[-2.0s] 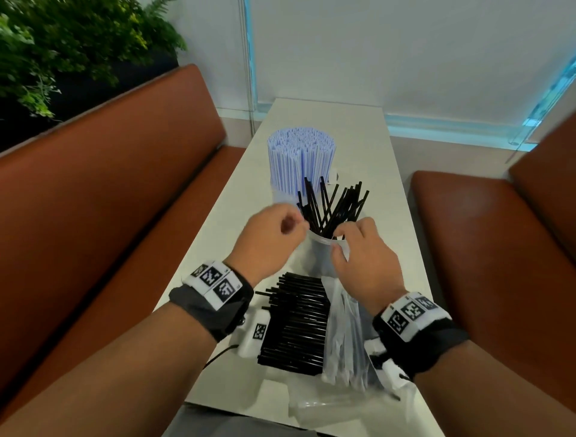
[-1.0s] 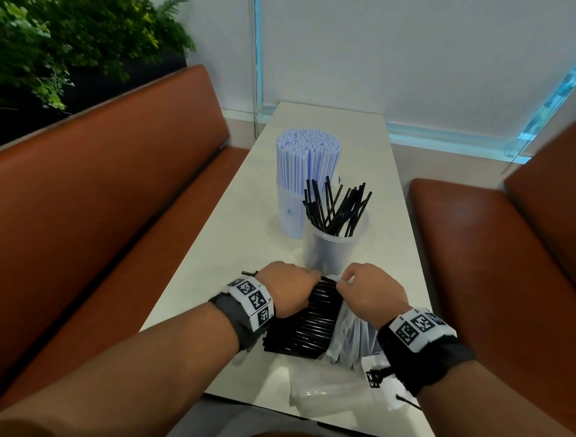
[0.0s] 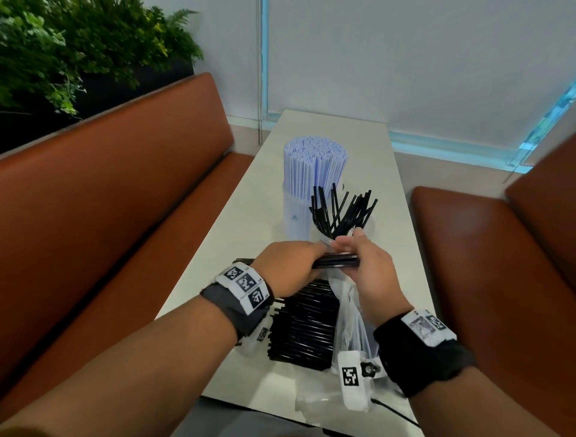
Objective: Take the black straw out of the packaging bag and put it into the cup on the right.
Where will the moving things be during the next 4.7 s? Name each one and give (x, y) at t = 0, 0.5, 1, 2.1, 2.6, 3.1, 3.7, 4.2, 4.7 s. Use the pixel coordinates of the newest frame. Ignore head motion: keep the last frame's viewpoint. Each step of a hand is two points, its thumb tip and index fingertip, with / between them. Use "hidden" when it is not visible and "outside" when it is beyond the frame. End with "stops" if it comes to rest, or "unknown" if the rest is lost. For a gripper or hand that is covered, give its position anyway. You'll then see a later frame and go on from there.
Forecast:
clear plastic packaging bag: (353, 329) (353, 329) (353, 329) (353, 329) (356, 348) (360, 345) (356, 338) stops
bunch of black straws: (315, 261) (322, 212) (323, 215) hidden hidden hidden hidden hidden hidden
bunch of black straws: hidden hidden hidden hidden hidden (312, 288) (268, 268) (295, 272) (320, 203)
left hand: (324, 267)/(327, 259) (342, 198)/(333, 198) (337, 187)/(335, 187) (334, 180)/(321, 160) (329, 313)/(329, 291) (328, 311)/(334, 292) (259, 271)/(263, 266) (328, 279)/(333, 260) (334, 186)/(338, 184)
right hand: (354, 231)/(332, 242) (364, 235)/(331, 242) (326, 260)/(336, 266) (337, 249)/(341, 251) (332, 300)/(351, 298) (350, 288)/(354, 284) (356, 250)/(349, 260) (347, 241)/(328, 250) (371, 238)/(334, 246)

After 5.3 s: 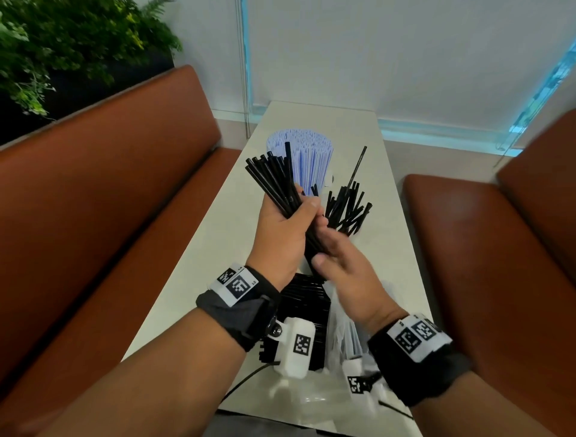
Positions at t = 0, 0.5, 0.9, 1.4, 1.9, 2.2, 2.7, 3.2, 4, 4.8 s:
bunch of black straws: (294, 207) (302, 205) (313, 163) (303, 122) (313, 171) (325, 187) (321, 203) hidden hidden hidden
left hand: (314, 201)/(304, 195) (326, 180)/(313, 190) (322, 130)/(311, 138) (319, 82)/(304, 93) (323, 134)/(311, 140) (344, 175)/(329, 177) (353, 212)/(313, 179) (355, 208)/(346, 176) (338, 199)/(340, 193) (319, 251)/(314, 255)
right hand: (315, 255)/(313, 229) (306, 261)/(314, 254) (332, 244)/(342, 248) (334, 244)/(343, 249) (333, 245)/(344, 249) (332, 245)/(344, 248) (331, 247)/(339, 247) (332, 251)/(343, 251) (331, 247)/(342, 247) (317, 289)/(343, 292)

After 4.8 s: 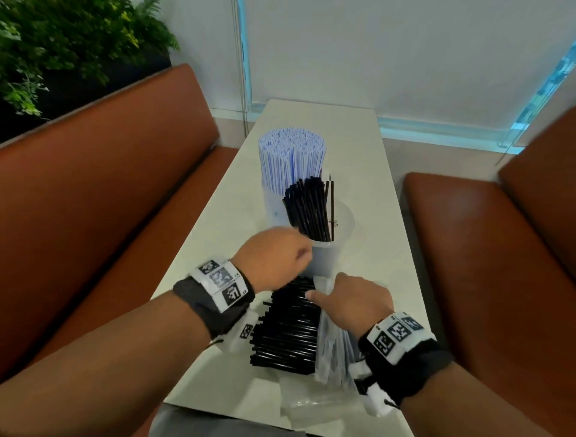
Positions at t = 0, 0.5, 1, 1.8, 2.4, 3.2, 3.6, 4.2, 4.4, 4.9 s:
clear plastic packaging bag: (337, 350) (342, 349) (344, 345) (337, 333) (337, 333) (337, 333) (337, 333) (335, 352) (338, 351) (341, 350)
bunch of black straws: hidden (303, 283) (268, 280) (287, 251) (288, 196) (295, 182) hidden hidden hidden hidden
left hand: (310, 253)/(305, 257) (322, 324)/(324, 299) (263, 284)/(263, 275) (302, 252)/(306, 241) (308, 188)/(303, 187) (299, 149)/(298, 153) (327, 182)/(307, 158) (309, 298)/(310, 283) (320, 325)/(324, 290) (319, 315)/(325, 295)
right hand: (309, 291)/(336, 295) (332, 291)/(336, 280) (336, 279)/(336, 289) (355, 223)/(331, 229) (315, 240)/(312, 228) (320, 247)/(324, 249) (321, 247)/(326, 247) (312, 300)/(334, 297) (330, 290)/(338, 294) (332, 282)/(337, 284)

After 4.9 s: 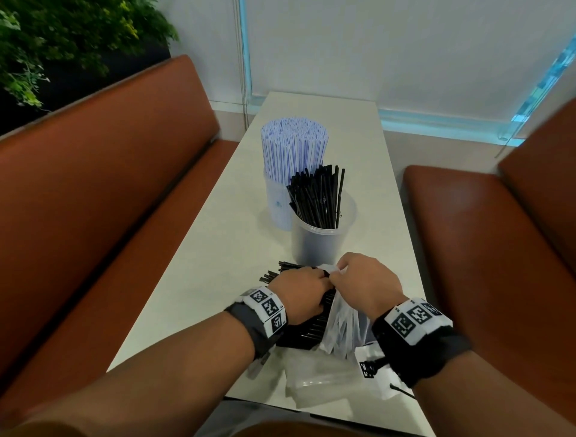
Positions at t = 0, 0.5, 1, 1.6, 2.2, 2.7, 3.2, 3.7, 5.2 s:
bunch of black straws: (301, 277) (252, 262) (275, 257) (296, 199) (292, 190) (270, 140) (296, 116) (296, 172) hidden
left hand: (321, 301)/(327, 282) (251, 264)/(251, 258) (308, 265)/(313, 245) (311, 181)/(297, 172) (312, 182)/(306, 178) (262, 104)/(257, 105) (280, 73)/(276, 81) (291, 135)/(284, 143) (360, 189)/(355, 174)
right hand: (335, 268)/(340, 270) (333, 252)/(332, 262) (331, 222)/(309, 231) (352, 217)/(316, 226) (298, 241)/(313, 243) (328, 240)/(334, 219) (327, 244)/(329, 240) (321, 236)/(328, 239) (330, 251)/(321, 232)

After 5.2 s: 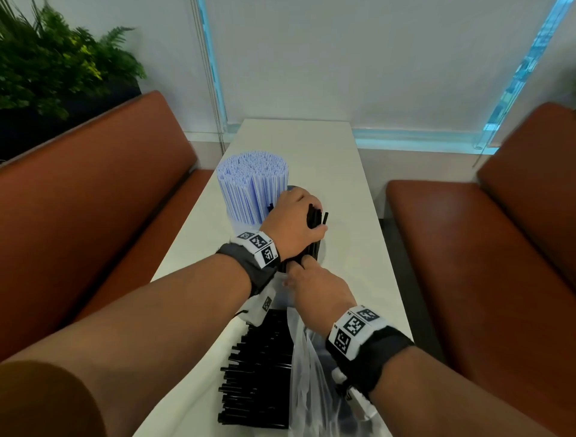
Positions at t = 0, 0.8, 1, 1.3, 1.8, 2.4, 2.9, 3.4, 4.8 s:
clear plastic packaging bag: (312, 378) (312, 378) (312, 378) (312, 378) (312, 378) (312, 378) (319, 403) (324, 393) (315, 386)
bunch of black straws: hidden hidden hidden hidden hidden hidden hidden (247, 323) (241, 259)
left hand: (325, 224)/(320, 208) (342, 255)/(347, 222) (329, 236)/(331, 221) (317, 213)/(319, 212) (321, 218)/(317, 207) (274, 328)/(276, 324) (296, 358)/(300, 327) (247, 331)/(247, 320) (253, 231)/(241, 243)
right hand: (300, 295)/(290, 274) (300, 294)/(285, 280) (297, 290)/(286, 272) (298, 291)/(294, 279) (302, 297)/(292, 278) (284, 309)/(290, 301) (315, 336)/(309, 312) (316, 320)/(311, 309) (292, 270)/(264, 283)

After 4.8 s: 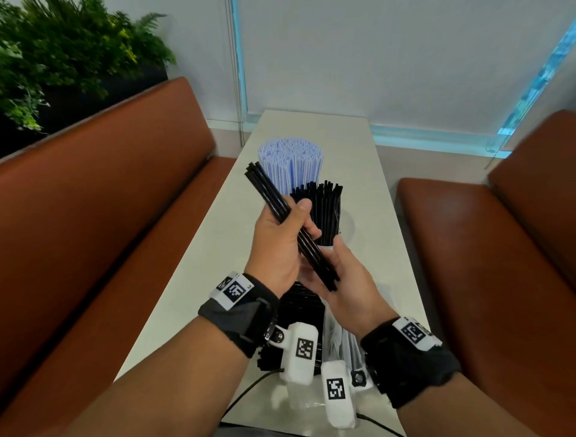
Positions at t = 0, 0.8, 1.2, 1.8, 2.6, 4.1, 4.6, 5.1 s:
bunch of black straws: (293, 225) (296, 182) hidden hidden hidden hidden hidden hidden
bunch of black straws: hidden hidden hidden hidden (308, 293) (289, 226) (291, 226) (265, 171)
left hand: (304, 203)/(296, 211) (300, 148)/(304, 164) (318, 212)/(305, 214) (300, 228)/(294, 226) (324, 321)/(325, 301) (303, 210)/(298, 203) (307, 222)/(302, 215) (272, 152)/(266, 151)
right hand: (333, 240)/(305, 251) (322, 252)/(336, 255) (323, 250)/(339, 256) (316, 280)/(332, 287) (338, 289)/(339, 285) (353, 248)/(317, 258) (295, 283)/(299, 260) (336, 267)/(337, 243)

